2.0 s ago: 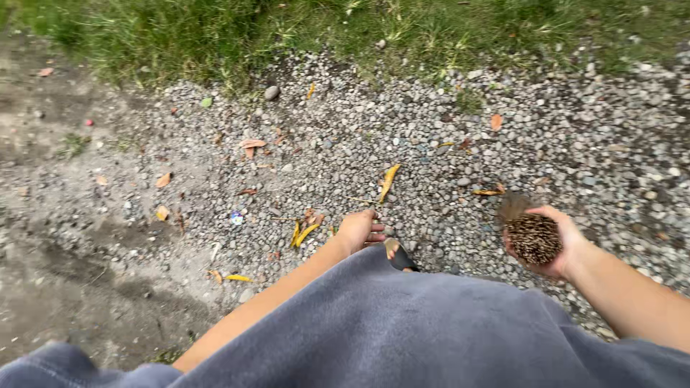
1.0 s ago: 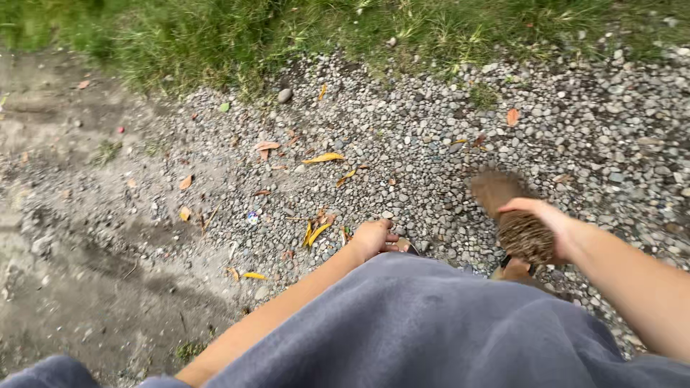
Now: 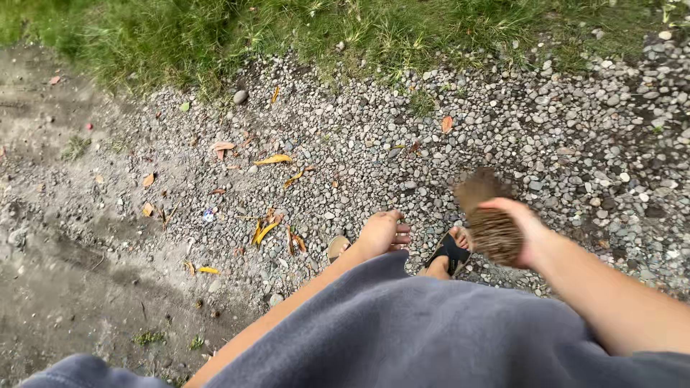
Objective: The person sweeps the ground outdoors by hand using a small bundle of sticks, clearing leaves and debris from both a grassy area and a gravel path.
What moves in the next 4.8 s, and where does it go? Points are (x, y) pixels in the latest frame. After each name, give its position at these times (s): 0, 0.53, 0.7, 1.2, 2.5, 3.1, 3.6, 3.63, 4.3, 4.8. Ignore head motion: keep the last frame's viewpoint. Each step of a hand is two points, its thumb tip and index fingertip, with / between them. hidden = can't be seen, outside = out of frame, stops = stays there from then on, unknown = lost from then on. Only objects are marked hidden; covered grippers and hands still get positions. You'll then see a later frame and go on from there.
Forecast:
stick broom with black band: (488, 219) (524, 174) (534, 151) (308, 117) outside outside outside outside outside outside
left hand: (399, 213)/(402, 217) (412, 186)/(418, 189) (386, 183)/(392, 187) (336, 158)/(346, 163) (374, 91)/(383, 101) (414, 44)/(421, 58) (397, 44)/(402, 62) (396, 46)/(400, 64) (362, 54)/(369, 64) (297, 56)/(307, 68)
right hand: (485, 204)/(477, 217) (533, 164)/(517, 181) (534, 128)/(517, 145) (328, 109)/(331, 134) outside outside outside outside outside outside

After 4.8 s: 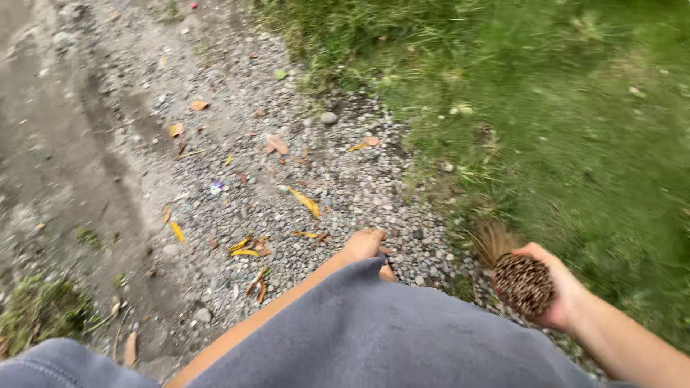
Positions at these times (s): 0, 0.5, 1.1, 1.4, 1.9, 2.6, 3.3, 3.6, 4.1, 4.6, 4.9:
stick broom with black band: (513, 269) (331, 153) (312, 120) (312, 125) (357, 75) (396, 142) (463, 204) (342, 150) (373, 118) (332, 101) (309, 89)
oval orange leaf: (372, 141) (372, 141) (303, 98) (224, 47) (227, 101) stops
left hand: (384, 229)/(386, 235) (325, 223)/(328, 227) (314, 209)/(323, 213) (349, 187)/(345, 189) (372, 170)/(376, 173) (433, 232)/(420, 238) (462, 249)/(457, 243) (458, 231)/(452, 227) (392, 180)/(393, 180) (376, 172)/(376, 173) (361, 172)/(363, 175)
right hand: (517, 252)/(503, 265) (357, 149)/(353, 173) (315, 115)/(320, 126) (322, 116)/(329, 132) (349, 64)/(361, 74) (382, 134)/(396, 137) (446, 208)/(456, 202) (341, 156)/(348, 164) (359, 115)/(378, 118) (317, 97)/(338, 101) (290, 86)/(302, 93)

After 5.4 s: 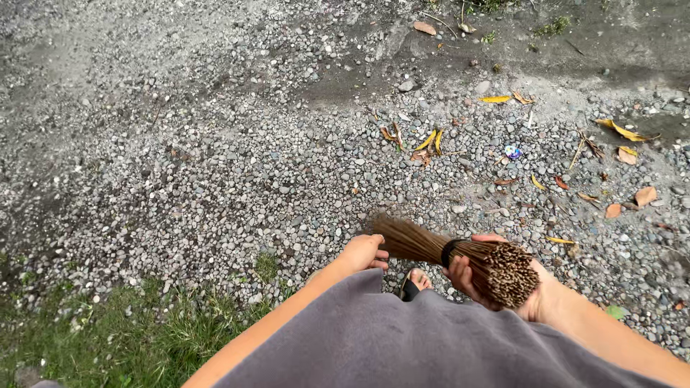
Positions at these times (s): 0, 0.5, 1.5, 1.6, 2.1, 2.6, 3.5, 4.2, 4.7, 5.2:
stick broom with black band: (458, 254) (494, 225) (320, 167) (329, 163) (376, 101) (374, 119) (488, 72) (507, 75) (392, 25) (454, 16)
left hand: (380, 238)/(382, 242) (371, 235)/(374, 237) (312, 186)/(322, 192) (304, 184)/(311, 189) (300, 180)/(308, 184) (298, 167)/(304, 172) (375, 143)/(378, 151) (407, 96)/(408, 104) (371, 95)/(379, 102) (340, 77)/(344, 86)
right hand: (476, 243)/(453, 262) (493, 219)/(477, 232) (330, 150)/(323, 169) (337, 148)/(331, 163) (372, 90)/(362, 101) (380, 103)/(368, 112) (480, 64)/(468, 76) (516, 70)/(505, 83) (398, 8)/(387, 31) outside/(451, 8)

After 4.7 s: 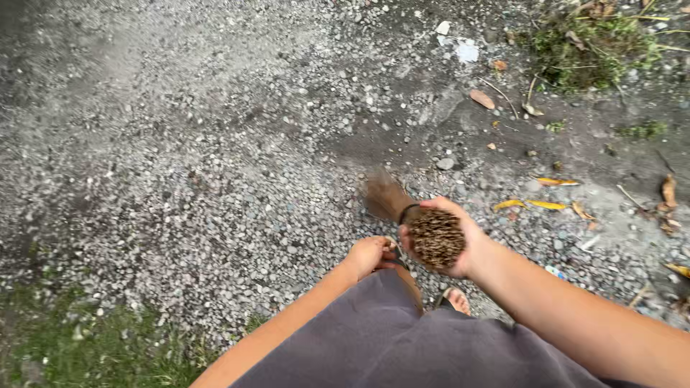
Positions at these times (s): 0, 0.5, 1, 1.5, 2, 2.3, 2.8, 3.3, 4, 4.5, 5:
stick broom with black band: (415, 219) (503, 190) (357, 143) (506, 149) (420, 160) (415, 147) (446, 133) (522, 106) (486, 83) (413, 18) (484, 17)
left hand: (386, 239)/(394, 244) (357, 198)/(362, 204) (360, 163)/(372, 174) (356, 192)/(362, 199) (361, 177)/(365, 185) (372, 174)/(377, 182) (394, 166)/(396, 175) (399, 166)/(403, 174) (389, 122)/(394, 130) (370, 74)/(386, 84) (357, 55)/(366, 71)
right hand: (426, 203)/(408, 220) (522, 176)/(501, 177) (371, 124)/(362, 137) (476, 140)/(463, 143) (425, 141)/(413, 149) (412, 129)/(402, 144) (443, 112)/(431, 128) (506, 94)/(488, 103) (491, 71)/(477, 84) (416, 0)/(402, 21) (493, 0)/(476, 8)

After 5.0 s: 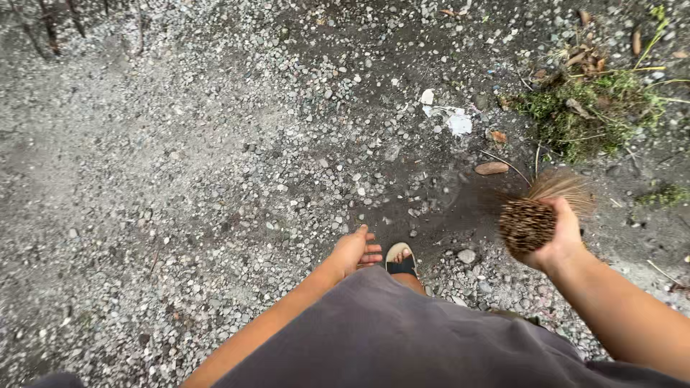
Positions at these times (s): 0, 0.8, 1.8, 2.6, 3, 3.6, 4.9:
stick broom with black band: (536, 216) (477, 182) (544, 102) (610, 51) (558, 64) (656, 77) (573, 47)
clump of pulled weeds: (591, 111) (591, 111) (591, 111) (680, 13) (689, 11) outside (683, 87)
left hand: (363, 227)/(375, 236) (347, 208)/(358, 216) (421, 128)/(429, 142) (476, 80)/(479, 100) (503, 48)/(508, 64) (552, 49)/(553, 68) (528, 61)/(525, 85)
right hand: (547, 198)/(520, 198) (498, 168)/(478, 174) (543, 87)/(519, 93) (622, 37)/(594, 49) (576, 50)/(559, 61) (684, 70)/(658, 70) (594, 36)/(566, 48)

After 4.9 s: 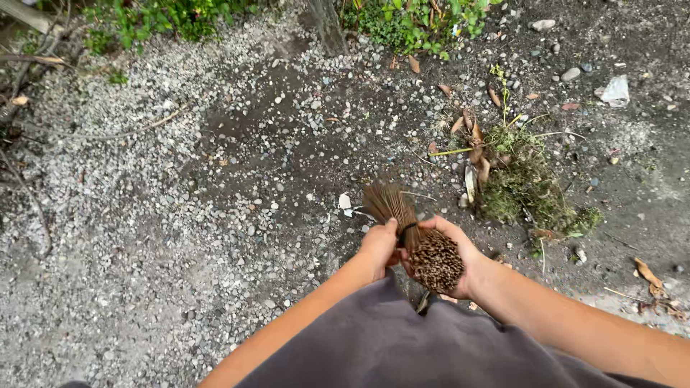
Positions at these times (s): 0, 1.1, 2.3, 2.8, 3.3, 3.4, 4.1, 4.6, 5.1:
stick broom with black band: (414, 236) (466, 228) (465, 231) (468, 220) (475, 221) (471, 217) (465, 213) (456, 209) (462, 214)
left hand: (393, 219)/(403, 234) (384, 224)/(391, 229) (381, 213)/(385, 212) (382, 201)/(386, 203) (387, 194)/(390, 194) (385, 195)/(388, 196) (373, 195)/(374, 189) (368, 189)/(369, 181) (358, 197)/(362, 197)
right hand: (426, 223)/(409, 238) (476, 210)/(466, 217) (472, 212)/(462, 219) (476, 202)/(462, 210) (486, 200)/(470, 208) (483, 197)/(467, 206) (470, 192)/(459, 199) (462, 189)/(448, 194) (462, 194)/(447, 203)

